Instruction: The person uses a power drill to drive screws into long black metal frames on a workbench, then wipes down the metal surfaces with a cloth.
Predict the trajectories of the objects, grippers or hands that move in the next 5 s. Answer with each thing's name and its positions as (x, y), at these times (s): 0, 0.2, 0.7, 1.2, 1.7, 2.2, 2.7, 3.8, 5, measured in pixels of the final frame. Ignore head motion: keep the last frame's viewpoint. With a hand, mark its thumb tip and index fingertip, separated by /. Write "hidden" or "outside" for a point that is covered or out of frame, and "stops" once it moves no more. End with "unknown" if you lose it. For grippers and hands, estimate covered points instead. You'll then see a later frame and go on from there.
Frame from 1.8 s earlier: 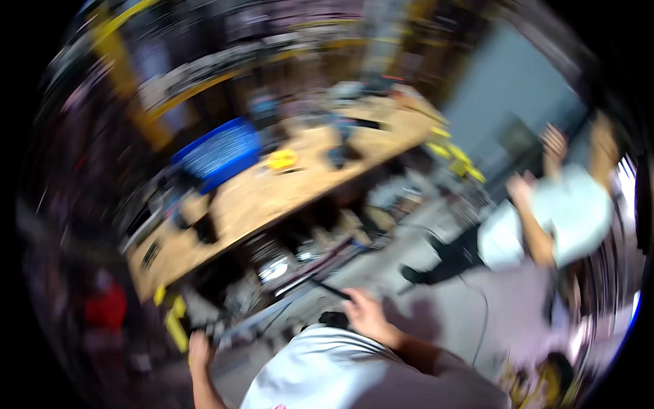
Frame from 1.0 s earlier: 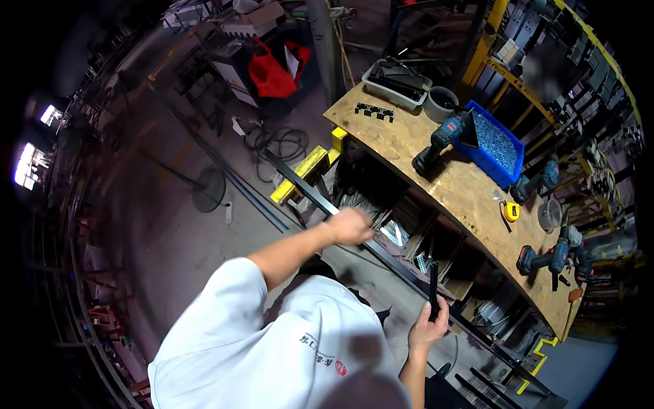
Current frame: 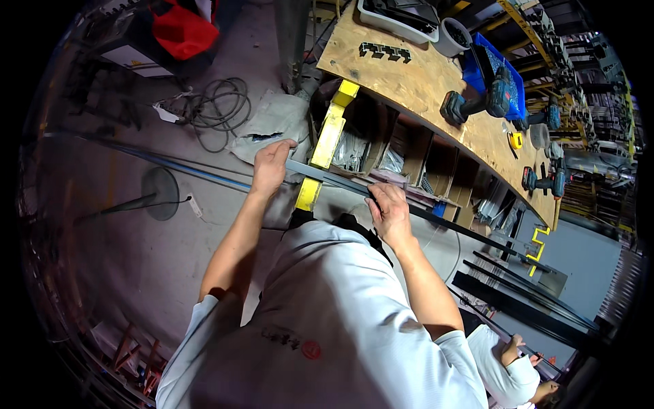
long black metal profile: (434, 218) (439, 220) (449, 224) (447, 224) (465, 229) (451, 225) stops
blue cordless drill: (545, 183) (545, 183) (545, 183) (545, 183) (545, 183) (545, 183) (545, 183) (545, 183) (438, 244)
short black metal strip: (349, 184) (347, 181) (363, 189) (362, 191) hidden hidden hidden hidden hidden
left hand: (288, 145)/(293, 143) (306, 165)/(308, 150) (321, 186)/(326, 173) (316, 185)/(322, 173) (316, 187)/(316, 161) (359, 243)/(354, 231) (407, 230)/(402, 216) (471, 228)/(463, 241) (401, 160)/(405, 167)
right hand: (370, 201)/(372, 188) (370, 200)/(373, 187) (389, 211)/(398, 194) (387, 211)/(395, 198) (485, 142)/(485, 136) (496, 96)/(494, 90) (508, 86)/(510, 83) (527, 195)/(535, 198) (431, 265)/(461, 233)

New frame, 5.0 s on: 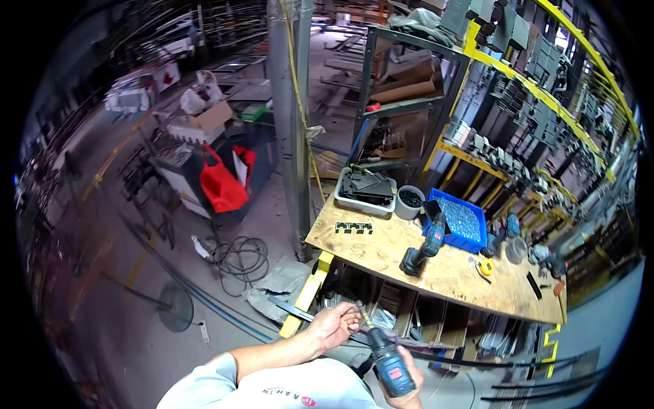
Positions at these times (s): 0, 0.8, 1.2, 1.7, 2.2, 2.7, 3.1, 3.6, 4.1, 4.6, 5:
long black metal profile: (434, 359) (434, 359) (434, 359) (434, 359) (434, 359) (408, 356) (406, 356) (392, 355) stops
blue cordless drill: (390, 366) (325, 388) (316, 387) (312, 385) (338, 407) (352, 406) (352, 401) (354, 398) stops
small silver screw: hidden (325, 319) (327, 331) (321, 317) (343, 332) (365, 346) (364, 345) (361, 342) stops
left hand: (351, 304)/(354, 308) (325, 313)/(329, 320) (329, 317)/(330, 324) (327, 306)/(328, 314) (346, 322)/(346, 331) (345, 343)/(353, 332) (342, 342)/(350, 333) (344, 343)/(345, 337) stops
right hand: (378, 378)/(398, 350) (318, 394)/(344, 376) (312, 396)/(336, 376) (298, 395)/(335, 371) outside/(349, 398) (344, 407)/(371, 397) (345, 403)/(372, 390) (348, 401)/(372, 387) (350, 400)/(371, 385) (347, 403)/(370, 387) (341, 401)/(372, 383)

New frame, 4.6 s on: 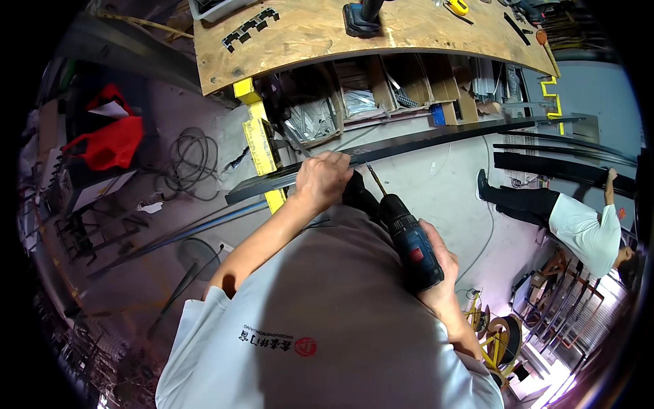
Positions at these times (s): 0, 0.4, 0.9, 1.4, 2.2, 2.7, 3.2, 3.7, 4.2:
blue cordless drill: (412, 245) (413, 243) (412, 241) (416, 227) (411, 214) (392, 229) (394, 240) (389, 234) (388, 224)
small silver screw: (369, 168) (363, 167) (364, 166) (354, 165) (347, 160) stops
right hand: (408, 255)/(422, 221) (401, 258)/(422, 216) (401, 255)/(422, 211) (407, 250)/(419, 199) (400, 240)/(409, 184) (392, 252)/(391, 188) (405, 255)/(392, 196) (411, 242)/(388, 187) (408, 232)/(385, 181)

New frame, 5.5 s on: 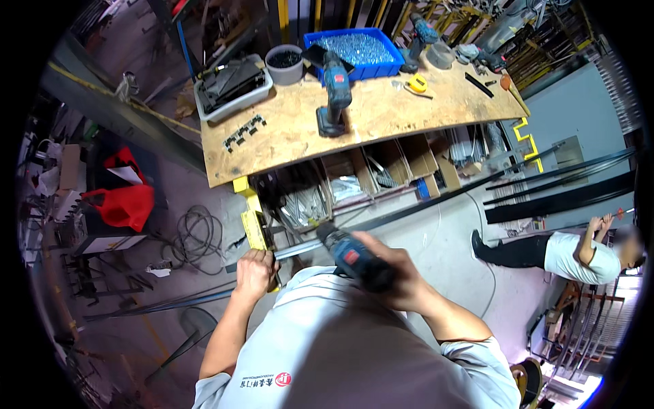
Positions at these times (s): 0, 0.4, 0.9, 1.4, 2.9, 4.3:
long black metal profile: (393, 217) (263, 281) stops
blue cordless drill: (356, 258) (312, 271) (348, 275) (364, 257) (394, 259) (276, 326)
small silver screw: hidden hidden hidden hidden (335, 162) (248, 229)
left hand: (274, 266)/(271, 253) (251, 238)/(288, 243) (278, 260)/(315, 254) (301, 237)/(338, 235) (354, 201)/(387, 218) (257, 271)/(282, 294)
right hand: (361, 281)/(356, 233) (367, 257)/(334, 237) (358, 67)/(360, 61) (355, 67)/(357, 65) (339, 138)/(341, 144) (245, 216)/(247, 228)

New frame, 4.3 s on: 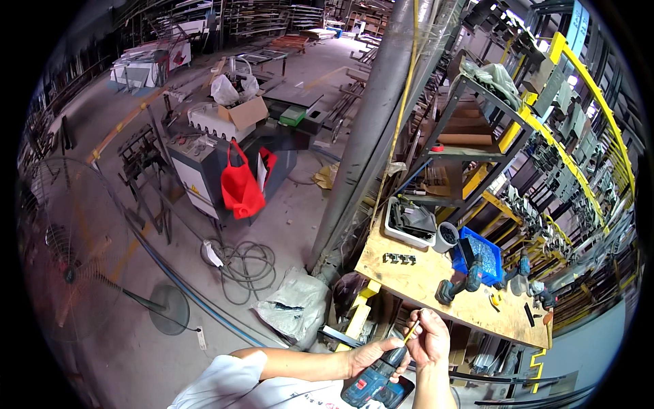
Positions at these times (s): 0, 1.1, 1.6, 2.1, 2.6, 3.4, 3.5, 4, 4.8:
long black metal profile: (455, 374) (419, 368) (430, 361) (422, 354) (418, 353) (415, 353) (415, 352) (413, 353) (407, 354)
blue cordless drill: (375, 381) (431, 396) (397, 408) (388, 395) (388, 386) (389, 372) (388, 373) (383, 375) (375, 378)
small silver screw: (420, 318) hidden (389, 356) (370, 348) (363, 344) stops
left hand: (403, 342)/(403, 363) (363, 365)/(369, 352) (352, 352)/(354, 343) stops
right hand: (426, 311)/(420, 317) (406, 394)/(421, 388) outside/(410, 397) (380, 403)/(399, 379) (380, 398)/(396, 370) (381, 383)/(394, 356) (382, 385)/(393, 356) (378, 383)/(388, 358) (378, 389)/(384, 359)

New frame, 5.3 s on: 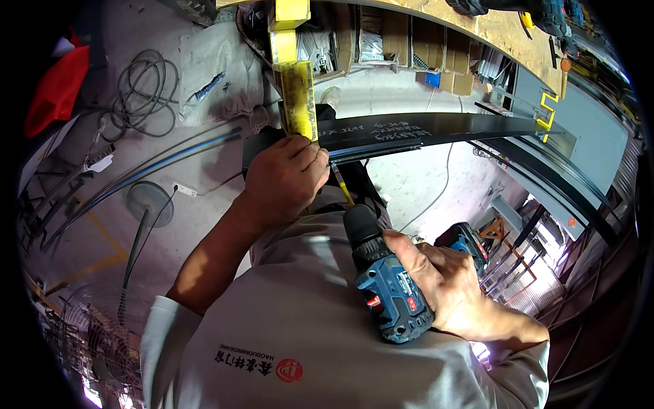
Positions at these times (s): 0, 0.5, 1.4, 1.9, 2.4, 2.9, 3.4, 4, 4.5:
long black metal profile: (421, 130) (423, 132) (424, 127) (424, 106) (423, 84) (462, 91) (456, 107) stops
blue cordless drill: (392, 285) (393, 287) (388, 276) (435, 263) (417, 222) (449, 200) (541, 189) (571, 80) (563, 73)
left hand: (324, 176)/(325, 154) (322, 174)/(325, 156) (321, 174)/(324, 157) (313, 158)/(319, 143) (365, 137)/(355, 124) (370, 117)/(353, 122) (457, 103)/(458, 94) (507, 137)/(507, 142) (465, 125)/(469, 126)
right hand: (413, 281)/(396, 231) (410, 280)/(394, 229) (396, 285)/(392, 215) (438, 281)/(439, 238) (416, 228)/(416, 217) (446, 208)/(450, 191) (535, 195)/(543, 178) (567, 79)/(569, 78) (556, 78)/(557, 72)

